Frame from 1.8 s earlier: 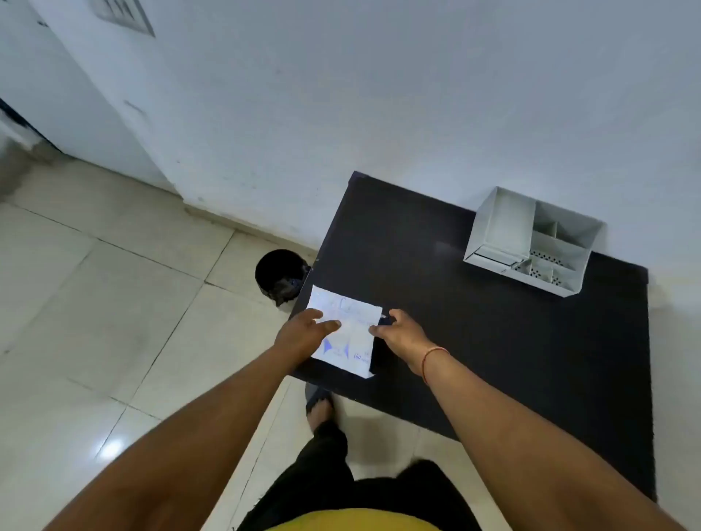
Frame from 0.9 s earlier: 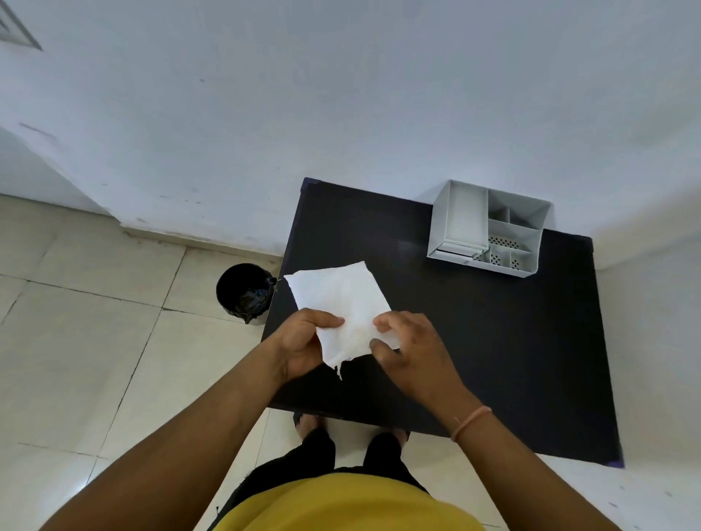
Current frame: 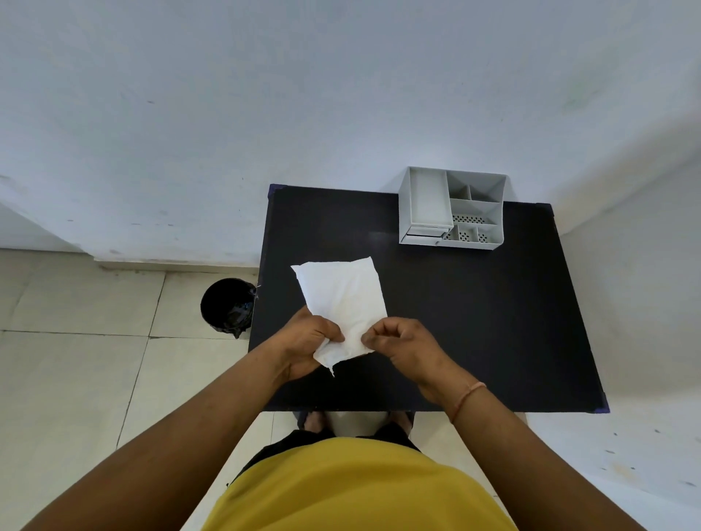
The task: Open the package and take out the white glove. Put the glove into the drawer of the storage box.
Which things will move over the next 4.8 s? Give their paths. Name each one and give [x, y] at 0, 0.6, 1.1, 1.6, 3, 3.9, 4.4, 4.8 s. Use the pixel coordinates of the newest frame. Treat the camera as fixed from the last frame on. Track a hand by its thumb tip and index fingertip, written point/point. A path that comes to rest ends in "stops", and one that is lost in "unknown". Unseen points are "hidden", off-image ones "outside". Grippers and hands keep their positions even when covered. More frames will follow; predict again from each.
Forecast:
white paper package with blue print: [343, 308] [350, 310] [351, 315] [374, 311] [379, 327] [362, 338] [332, 329] [341, 329]
white glove: hidden hidden hidden hidden hidden hidden [428, 300] [457, 282]
left hand: [344, 343]/[349, 306] [361, 335]/[362, 305] [360, 323]/[357, 315] [333, 284]/[349, 313] [405, 307]/[405, 312] [340, 333]/[349, 317] [315, 336]/[316, 322] [331, 319]/[331, 307]
right hand: [364, 334]/[363, 340] [376, 340]/[377, 348] [372, 338]/[378, 332] [393, 318]/[413, 270] [396, 323]/[391, 318] [404, 332]/[392, 336] [439, 305]/[448, 289] [480, 288]/[490, 267]

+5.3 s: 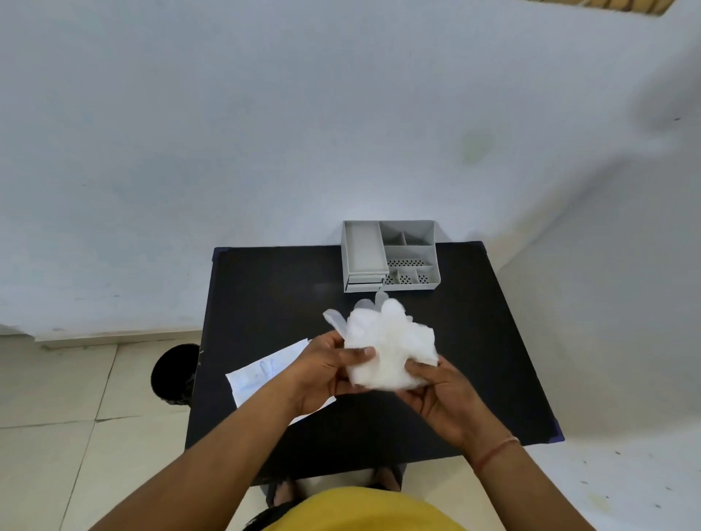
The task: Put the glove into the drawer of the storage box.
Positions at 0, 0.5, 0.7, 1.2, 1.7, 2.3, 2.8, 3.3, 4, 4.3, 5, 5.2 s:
white glove: [387, 346] [415, 357] [424, 352] [444, 378] [443, 356] [452, 341] [450, 344] [456, 351] [440, 340] [416, 328] [400, 310] [405, 308]
left hand: [377, 357]/[374, 342] [411, 350]/[407, 319] [400, 328]/[417, 340] [411, 379]/[431, 362] [429, 317]/[405, 288] [451, 324]/[445, 317] [446, 321]/[441, 320] [459, 332]/[452, 330] [428, 332]/[424, 320] [408, 328]/[398, 315] [357, 285]/[361, 288] [360, 284]/[365, 282]
right hand: [409, 361]/[405, 342] [429, 367]/[420, 349] [439, 365]/[426, 345] [445, 325]/[434, 351] [447, 340]/[431, 336] [483, 288]/[441, 309] [451, 321]/[441, 314] [478, 289]/[457, 315] [442, 319]/[432, 318] [420, 312]/[412, 305] [402, 320]/[396, 299] [406, 308]/[402, 296]

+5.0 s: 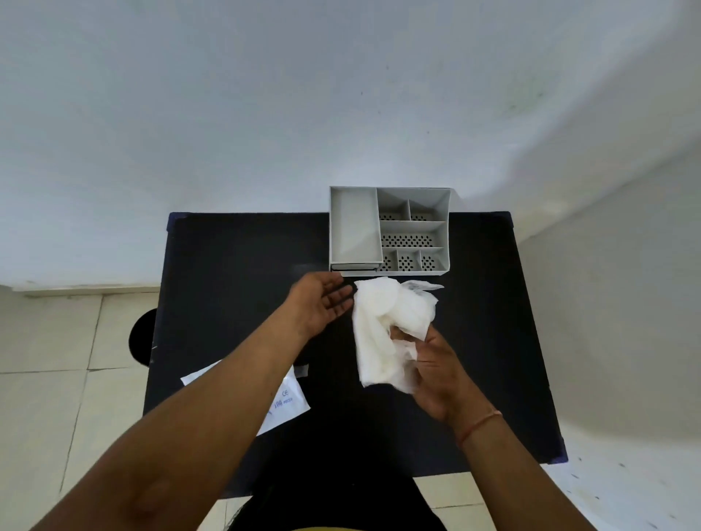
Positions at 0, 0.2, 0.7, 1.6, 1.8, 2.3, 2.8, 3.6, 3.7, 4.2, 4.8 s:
white glove: [389, 330] [395, 329] [409, 336] [389, 333] [384, 336] [374, 333] [374, 318] [361, 295] [361, 296] [359, 292] [357, 288]
small grey plastic drawer: [355, 273] [356, 273] [357, 289] [374, 281] [374, 281] [374, 281] [374, 281] [374, 281] [374, 281] [374, 281] [370, 287]
left hand: [339, 281]/[345, 283] [345, 277]/[351, 275] [343, 316]/[344, 316] [338, 299]/[361, 317] [373, 310]/[376, 308] [366, 312]/[367, 305] [351, 318]/[339, 290] [339, 305]/[340, 285] [337, 306]/[338, 286] [357, 316]/[348, 288] [348, 339]/[345, 316]
right hand: [389, 346]/[385, 313] [397, 330]/[393, 309] [411, 337]/[408, 316] [388, 334]/[384, 312] [391, 319]/[379, 308] [406, 282]/[368, 306] [379, 304]/[384, 290] [370, 295]/[376, 280] [378, 290]/[383, 275] [365, 298]/[369, 270] [362, 326]/[360, 315]

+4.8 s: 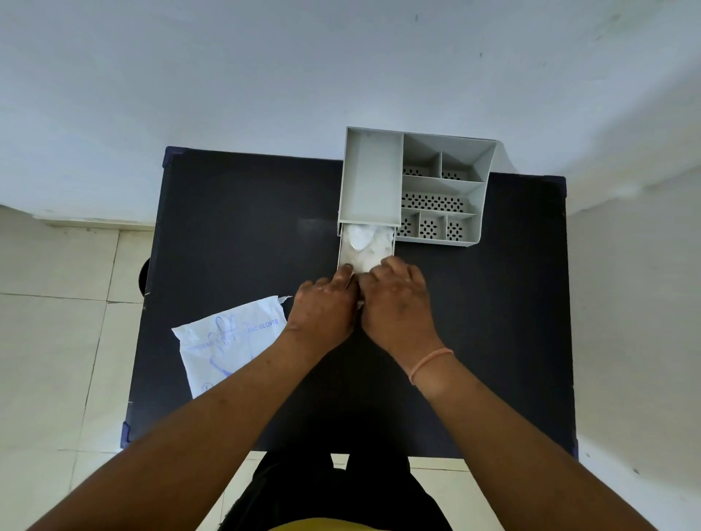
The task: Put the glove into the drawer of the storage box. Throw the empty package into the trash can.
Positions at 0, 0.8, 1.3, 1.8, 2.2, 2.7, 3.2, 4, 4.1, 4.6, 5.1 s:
white paper package with blue print: [231, 343] [231, 343] [231, 343] [231, 343] [231, 343] [231, 343] [231, 343] [230, 368] [220, 363] [245, 364] outside
white glove: [367, 254] [369, 246] [370, 242] [373, 236] [371, 235] [370, 234] hidden hidden hidden hidden hidden
small grey plastic drawer: [366, 266] [371, 250] [375, 234] [379, 233] [373, 242] [369, 241] [353, 228] hidden hidden hidden hidden
left hand: [350, 309]/[350, 283] [351, 291]/[350, 287] [355, 263]/[352, 249] [350, 249]/[354, 242] [350, 249]/[354, 238] [345, 243]/[341, 237] [342, 241]/[340, 229] [218, 355]/[206, 348] [219, 353]/[201, 341] [243, 365]/[242, 331] [33, 479]/[62, 460]
right hand: [367, 298]/[366, 285] [381, 291]/[379, 270] [394, 285]/[387, 253] [398, 263]/[392, 237] [380, 277]/[378, 241] [385, 265]/[379, 243] [387, 256]/[393, 236] [251, 326]/[258, 317] [237, 329]/[247, 329] [254, 302]/[236, 318] outside/[34, 476]

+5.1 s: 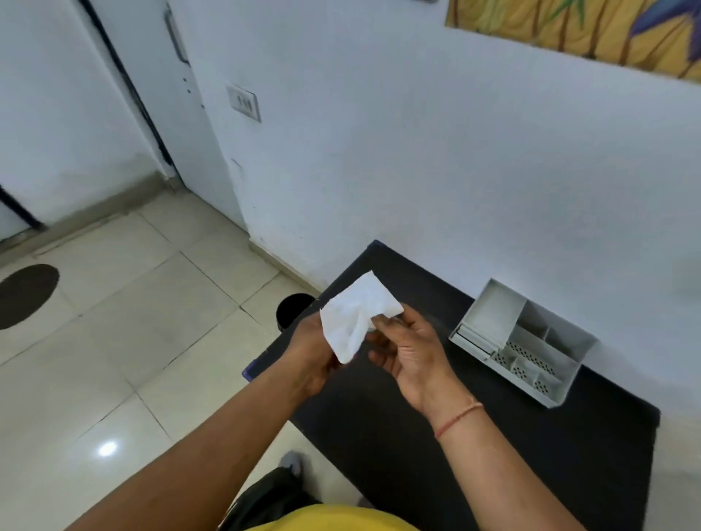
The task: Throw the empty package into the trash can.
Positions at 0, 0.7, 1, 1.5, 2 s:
white paper package with blue print: [356, 314] [192, 243] [174, 186] [272, 191] [306, 241]
left hand: [353, 319]/[361, 322] [213, 257]/[214, 263] [206, 215]/[211, 222] [268, 207]/[264, 215] [303, 251]/[299, 252]
right hand: [373, 328]/[375, 312] [228, 266]/[220, 259] [197, 219]/[203, 211] [289, 221]/[292, 220] [306, 263]/[310, 258]

